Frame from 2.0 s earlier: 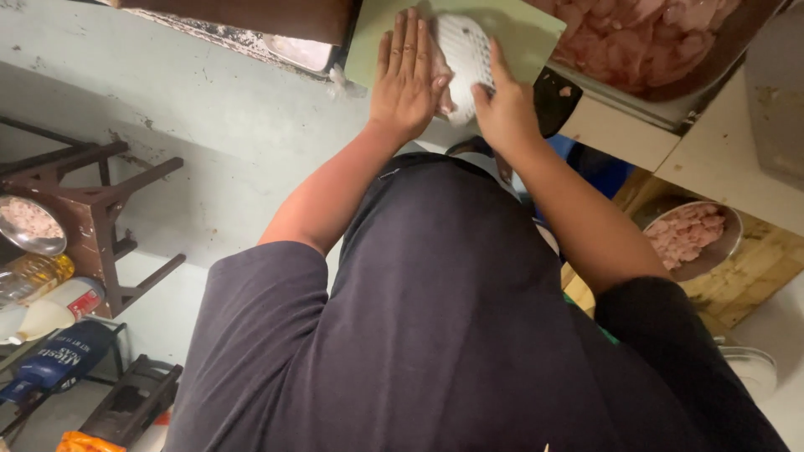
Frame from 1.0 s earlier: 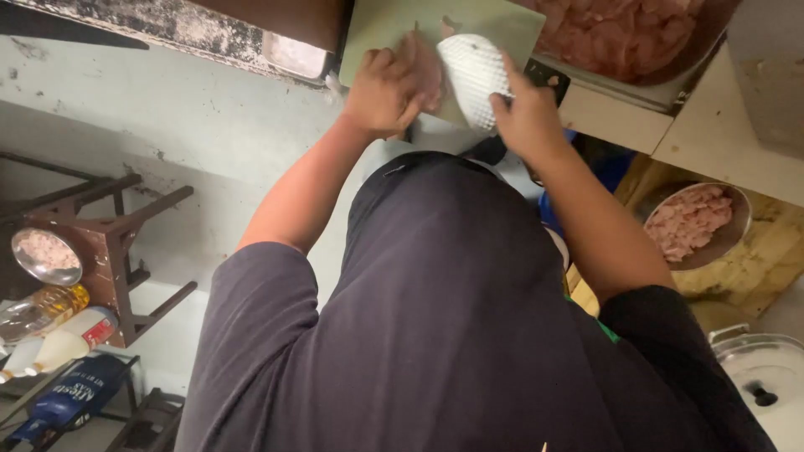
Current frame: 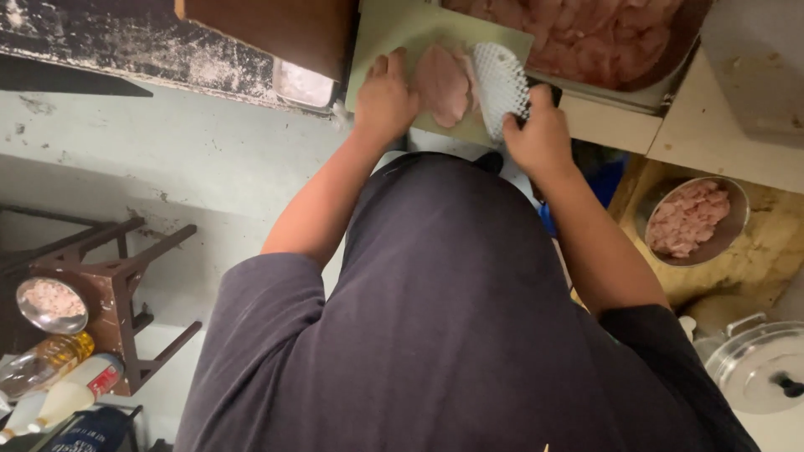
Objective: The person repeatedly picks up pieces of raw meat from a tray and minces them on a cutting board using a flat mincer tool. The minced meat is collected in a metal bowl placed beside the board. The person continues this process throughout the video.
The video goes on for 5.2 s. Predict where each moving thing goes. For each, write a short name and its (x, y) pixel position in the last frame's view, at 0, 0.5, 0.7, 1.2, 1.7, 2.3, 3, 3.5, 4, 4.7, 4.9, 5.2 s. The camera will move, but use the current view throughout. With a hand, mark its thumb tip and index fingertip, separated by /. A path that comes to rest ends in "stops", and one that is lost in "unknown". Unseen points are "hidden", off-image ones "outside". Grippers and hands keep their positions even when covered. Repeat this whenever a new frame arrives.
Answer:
dimpled steel cleaver: (500, 88) (469, 91) (446, 45) (478, 88) (459, 84) (462, 82) (434, 70) (443, 93) (457, 74) (446, 82) (424, 39) (448, 86)
raw chicken fillet: (443, 84) (446, 95) (444, 89) (448, 100) (443, 102) (443, 101) (419, 101) (435, 106) (433, 101) (463, 66) stops
left hand: (412, 88)/(404, 52) (449, 105)/(443, 72) (449, 99)/(440, 77) (446, 106)/(440, 80) (440, 101)/(434, 77) (438, 101)/(433, 75) (433, 102)/(428, 104) (433, 95)/(431, 80) (433, 101)/(428, 88) (424, 93)/(416, 85) stops
right hand: (509, 112)/(527, 102) (485, 121)/(493, 101) (460, 78)/(465, 53) (486, 116)/(499, 94) (468, 112)/(484, 74) (469, 112)/(478, 73) (446, 109)/(459, 82) (459, 114)/(469, 101) (468, 103)/(478, 87) (454, 109)/(463, 80) (436, 73)/(448, 64) (454, 113)/(472, 82)

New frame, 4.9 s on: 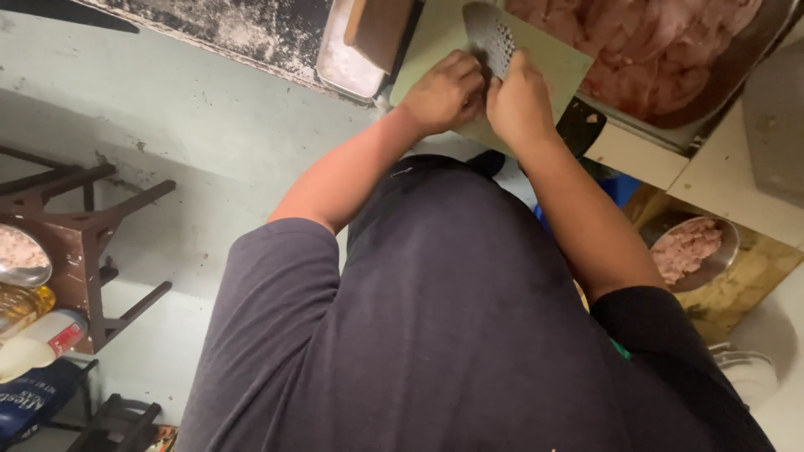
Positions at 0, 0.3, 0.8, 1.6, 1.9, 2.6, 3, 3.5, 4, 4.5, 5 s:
dimpled steel cleaver: (490, 38) (504, 92) (494, 102) (534, 78) (657, 103) (708, 192) (732, 240) (763, 267) (747, 256) (726, 222) (663, 142)
raw chicken fillet: (530, 76) (530, 76) (522, 76) (497, 73) (540, 89) (537, 67) hidden hidden hidden hidden hidden
raw chicken fillet: hidden hidden hidden hidden hidden hidden hidden hidden hidden (692, 62) outside
left hand: (481, 95)/(473, 90) (479, 93)/(478, 85) (467, 100)/(469, 94) (467, 102)/(465, 73) (528, 81)/(519, 48) (546, 68)/(537, 55) outside (780, 55)/(784, 26) (711, 78)/(699, 61) (696, 71)/(668, 74) (544, 21)/(520, 39)
right hand: (495, 77)/(510, 70) (507, 122)/(529, 92) (502, 129)/(515, 121) (540, 111)/(561, 86) (645, 136)/(660, 123) (696, 213)/(703, 214) (720, 255)/(741, 251) (742, 285)/(743, 289) (735, 274)/(731, 279) (715, 244)/(721, 239) (655, 177)/(665, 180)

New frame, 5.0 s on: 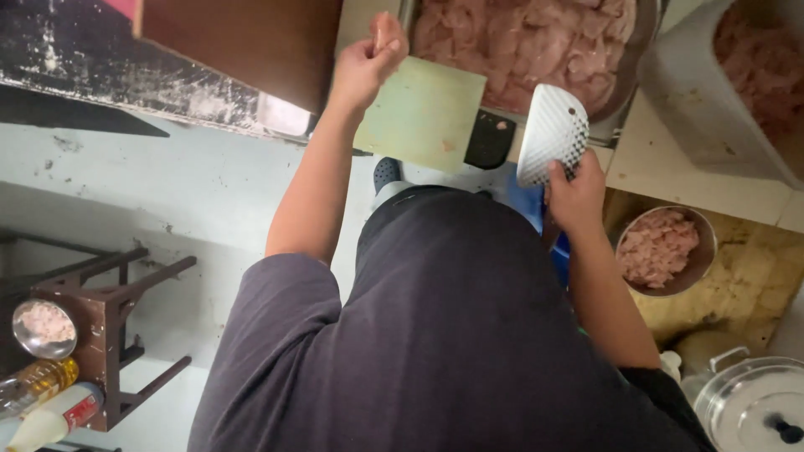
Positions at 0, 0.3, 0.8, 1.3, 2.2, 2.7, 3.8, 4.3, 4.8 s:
dimpled steel cleaver: (553, 133) (517, 122) (459, 118) (429, 101) (436, 114) (440, 112) (433, 112) (430, 113) (424, 120)
raw chicken fillet: (387, 34) (382, 49) (393, 92) (396, 95) (402, 105) (405, 106) (406, 113) stops
left hand: (396, 48)/(386, 65) (387, 70)/(384, 69) (397, 110)/(390, 89) (416, 114)/(385, 77) (410, 117)/(388, 86) stops
right hand: (555, 164)/(569, 167) (519, 151)/(529, 152) (469, 137)/(488, 112) (443, 114)/(451, 75) (448, 123)/(458, 85) (451, 123)/(461, 86) (443, 123)/(454, 86) (438, 125)/(450, 89) (433, 134)/(443, 96)

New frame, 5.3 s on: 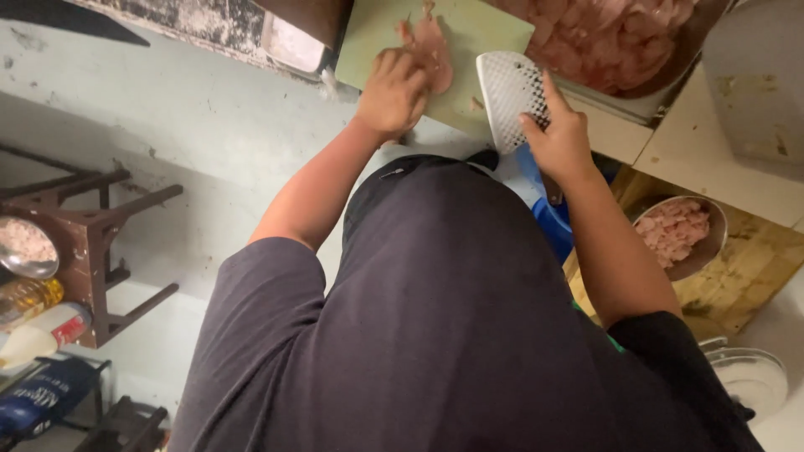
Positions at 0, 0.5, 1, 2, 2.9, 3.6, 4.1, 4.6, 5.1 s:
dimpled steel cleaver: (511, 98) (507, 88) (498, 89) (448, 44) (442, 52) (438, 36) (437, 60) (418, 18) (437, 48)
raw chicken fillet: (428, 54) (431, 46) (453, 54) (422, 59) (418, 55) (422, 63) (414, 63) stops
left hand: (426, 90)/(428, 70) (438, 52)/(428, 22) (425, 42)/(435, 39) (424, 61)/(419, 38) (414, 60)/(412, 45) (420, 73)/(418, 45) (410, 59)/(404, 53) (415, 50)/(400, 53) (401, 54)/(399, 48)
right hand: (525, 115)/(549, 70) (513, 115)/(538, 73) (505, 112)/(531, 79) (456, 71)/(472, 48) (454, 85)/(466, 76) (447, 68)/(464, 44) (449, 86)/(463, 73) (424, 50)/(441, 27) (446, 78)/(464, 56)

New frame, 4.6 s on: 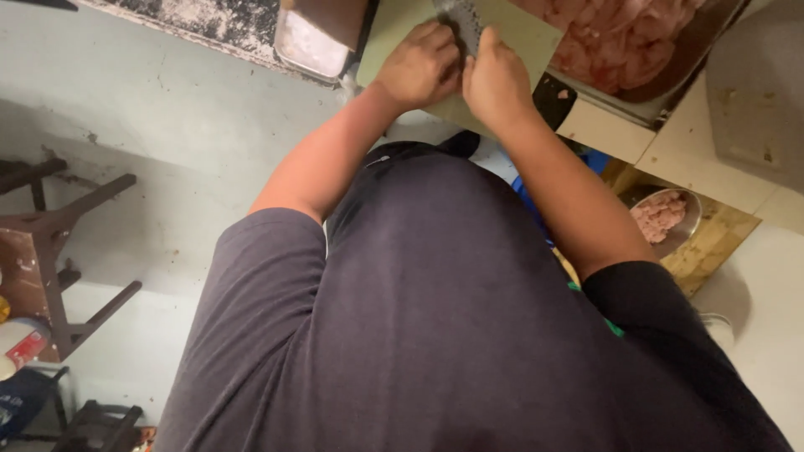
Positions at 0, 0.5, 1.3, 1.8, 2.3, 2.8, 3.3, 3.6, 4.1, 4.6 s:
dimpled steel cleaver: (464, 21) (489, 59) (462, 51) (461, 72) (437, 22) (500, 34) (610, 90) (650, 118) (663, 155) (673, 160)
raw chicken fillet: (455, 75) (459, 73) (430, 60) (443, 66) (440, 79) (460, 59) (467, 30) (472, 25) hidden hidden
left hand: (470, 63)/(450, 64) (453, 66)/(450, 58) (432, 72)/(418, 52) (435, 84)/(436, 79) (440, 84)/(428, 83) (441, 97)/(432, 76) (504, 82)/(497, 33) (482, 59)/(491, 38) unknown
right hand: (469, 56)/(488, 32) (498, 91)/(516, 68) (469, 82)/(485, 64) (474, 103)/(487, 51) (450, 65)/(463, 16) (506, 68)/(524, 64) (603, 115)/(617, 119) (642, 144)/(651, 150) (652, 179)/(660, 182) (657, 182)/(671, 182)

